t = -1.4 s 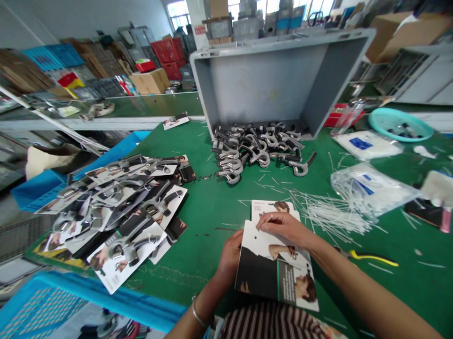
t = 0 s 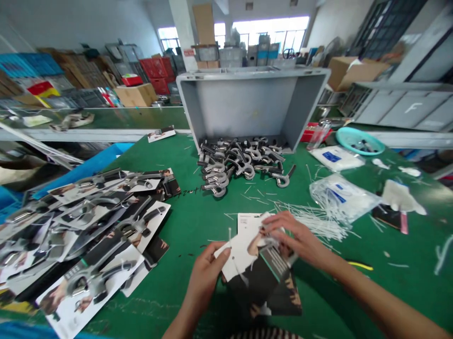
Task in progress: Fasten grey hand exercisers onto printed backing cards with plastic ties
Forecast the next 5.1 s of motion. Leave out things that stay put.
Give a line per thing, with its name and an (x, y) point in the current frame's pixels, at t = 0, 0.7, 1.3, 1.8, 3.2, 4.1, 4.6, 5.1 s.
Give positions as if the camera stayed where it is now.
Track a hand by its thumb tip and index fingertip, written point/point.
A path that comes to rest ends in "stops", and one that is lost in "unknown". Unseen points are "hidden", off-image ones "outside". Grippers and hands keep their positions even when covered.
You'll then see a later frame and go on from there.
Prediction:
printed backing card: (255, 264) (256, 249) (260, 257) (257, 256) (257, 253) stops
grey hand exerciser: (284, 178) (293, 179) (260, 250) (258, 250) (260, 245) (259, 249) stops
white plastic tie: (248, 262) (250, 268) hidden hidden hidden (252, 274) (253, 272) (256, 275)
left hand: (233, 250)/(234, 251) (221, 252)/(217, 238) (246, 247)/(250, 239) (260, 237)/(264, 239) (259, 238)/(261, 240) (244, 276)/(245, 272) (251, 272)/(253, 269) (254, 276)/(256, 276)
right hand: (273, 229)/(268, 229) (299, 187)/(298, 181) (269, 247)/(272, 247) (261, 243)/(260, 246) (262, 241)/(260, 242) (261, 278)/(259, 279) (262, 277)/(255, 262) (263, 277)/(260, 279)

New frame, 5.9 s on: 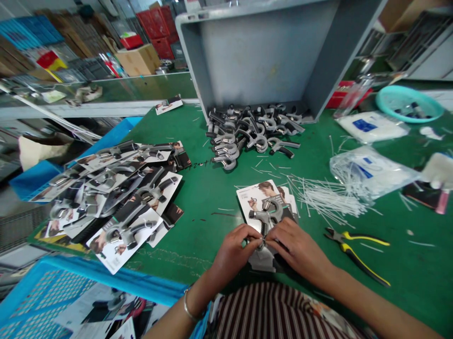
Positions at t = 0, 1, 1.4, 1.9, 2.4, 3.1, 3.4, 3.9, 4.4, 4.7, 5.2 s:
printed backing card: (263, 220) (264, 220) (269, 219) (247, 214) (256, 212) (255, 216) (257, 222) (221, 170) (217, 177) (224, 183) (156, 172)
grey hand exerciser: (268, 217) (270, 216) (271, 213) (247, 213) (258, 212) (256, 215) (256, 218) (224, 171) (221, 179) (227, 183) (161, 174)
yellow and black cutting pliers: (350, 245) (350, 245) (350, 245) (350, 245) (324, 238) (282, 228) (280, 224) (260, 272) (248, 226) (248, 228) (288, 244)
white plastic tie: (263, 240) (263, 243) (259, 243) (256, 238) (254, 232) (251, 239) (248, 232) (241, 220) (235, 207) (240, 205) hidden
left hand: (261, 241)/(261, 242) (261, 245)/(262, 246) (253, 242)/(255, 233) (227, 222)/(226, 214) (247, 224)/(245, 218) (247, 228)/(246, 217) (245, 226)/(245, 224) (220, 193)/(218, 189) (223, 201)/(220, 194) (225, 205)/(223, 196) (151, 191)/(149, 191)
right hand: (268, 241)/(270, 244) (270, 247)/(270, 248) (266, 245)/(263, 248) (343, 262)/(347, 229) unknown

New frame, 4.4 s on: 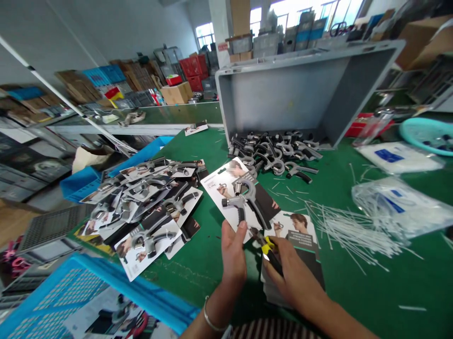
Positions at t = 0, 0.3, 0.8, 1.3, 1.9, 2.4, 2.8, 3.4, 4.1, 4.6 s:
printed backing card: (239, 198) (246, 204) (186, 188) (137, 200) stops
grey hand exerciser: (242, 200) (248, 204) (189, 190) (136, 202) stops
yellow and black cutting pliers: (268, 250) (267, 253) (312, 278) (361, 305) stops
printed backing card: (296, 249) (296, 249) (296, 249) (296, 249) (296, 249) (296, 249) (283, 249) (258, 241) (261, 237) (273, 239)
white plastic tie: hidden hidden hidden hidden (344, 233) (320, 243) (302, 240) (275, 231) (281, 227) (289, 232)
left hand: (244, 222)/(240, 214) (245, 226)/(243, 216) (182, 205)/(179, 204) (238, 222)/(238, 213) (338, 245)/(345, 238) (313, 254)/(311, 261) (265, 240)/(264, 234) (244, 234)/(242, 232) (248, 230)/(247, 227) (272, 241)/(268, 243)
right hand: (267, 258)/(266, 239) (266, 260)/(263, 256) unknown

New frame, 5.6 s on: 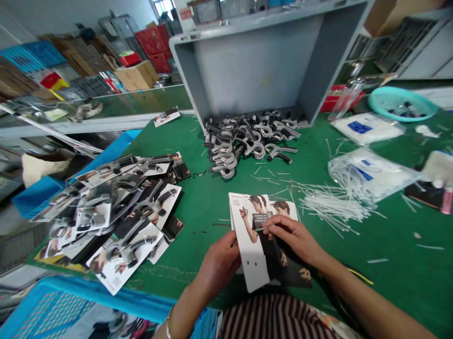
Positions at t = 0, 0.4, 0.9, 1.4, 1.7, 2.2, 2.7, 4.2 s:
printed backing card: (256, 241) (258, 235) (263, 231) (264, 229) (259, 228) (263, 227) (256, 228) (280, 257)
left hand: (247, 254)/(258, 248) (252, 241)/(260, 238) (257, 236)/(261, 237) (257, 235)/(261, 228) (250, 230)/(254, 231) (242, 221)/(251, 213) (241, 224)/(239, 217) (253, 228)/(254, 221)
right hand: (271, 227)/(263, 227) (271, 234)/(261, 234) (275, 230)/(265, 229) (275, 229)/(265, 228) (272, 231)/(262, 228) (265, 223)/(264, 225) (314, 218)/(306, 216) (317, 183)/(316, 186)

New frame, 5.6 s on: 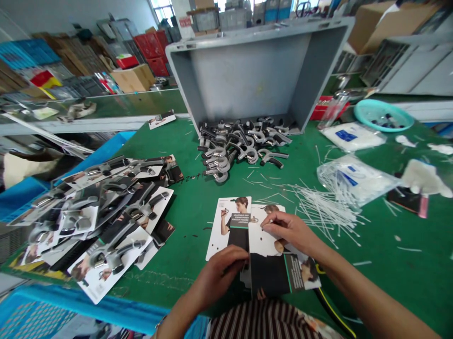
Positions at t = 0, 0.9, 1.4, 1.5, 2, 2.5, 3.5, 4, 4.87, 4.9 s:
printed backing card: (282, 260) (281, 265) (280, 268) (280, 268) (281, 268) (269, 246) (250, 213) (258, 216) (258, 221) (259, 221)
grey hand exerciser: (270, 157) (270, 157) (270, 157) (270, 157) (270, 157) (270, 157) (272, 155) (288, 166) (258, 215) (259, 215)
white plastic tie: (266, 224) (261, 228) (260, 231) (259, 231) (260, 230) (254, 218) (253, 229) (267, 239) stops
left hand: (244, 262)/(253, 261) (251, 249)/(264, 254) (248, 249)/(259, 255) (249, 250)/(259, 257) (252, 251)/(264, 256) (252, 232)/(250, 217) (241, 230)/(237, 221) (218, 216)/(219, 210) (253, 204)/(257, 199) (254, 205)/(257, 199)
right hand: (265, 227)/(265, 230) (264, 228)/(261, 231) (262, 233)/(260, 235) (263, 233)/(260, 236) (262, 232)/(259, 234) (256, 225)/(253, 219) (279, 155)/(280, 153) (292, 171)/(297, 175) (262, 222)/(260, 225) (261, 221)/(260, 224)

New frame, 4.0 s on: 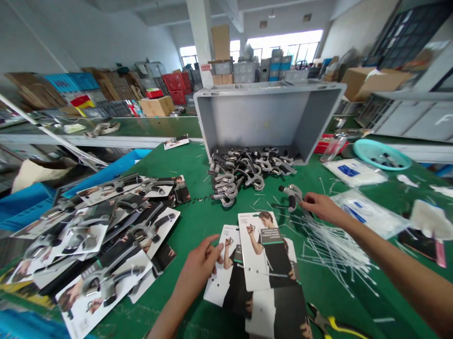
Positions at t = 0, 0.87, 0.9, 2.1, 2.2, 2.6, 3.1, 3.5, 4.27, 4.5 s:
printed backing card: (265, 250) (266, 255) (266, 255) (266, 261) (266, 261) (266, 261) stops
grey hand exerciser: (294, 198) (267, 249) (268, 249) (268, 253) (268, 254) (267, 254) (267, 255) (266, 255) (266, 256) (264, 253)
white plastic tie: (273, 275) (273, 275) (273, 275) (273, 275) (273, 275) (273, 275) (273, 275) (273, 275) (266, 278) (264, 279)
left hand: (225, 247)/(226, 239) (260, 235)/(264, 230) (261, 236)/(265, 230) (264, 242)/(267, 242) (264, 243)/(267, 243) (263, 243)/(266, 244) (263, 243)/(266, 244) (262, 242)/(264, 243) (273, 283)/(257, 264) (263, 282)/(257, 280)
right hand: (298, 203)/(303, 208) (270, 257)/(268, 260) (269, 256)/(267, 259) (267, 252)/(268, 258) (268, 252)/(268, 258) (266, 253)/(267, 257) (267, 253)/(267, 258) (264, 247)/(265, 251) (276, 261)/(272, 261) (272, 276)/(271, 282)

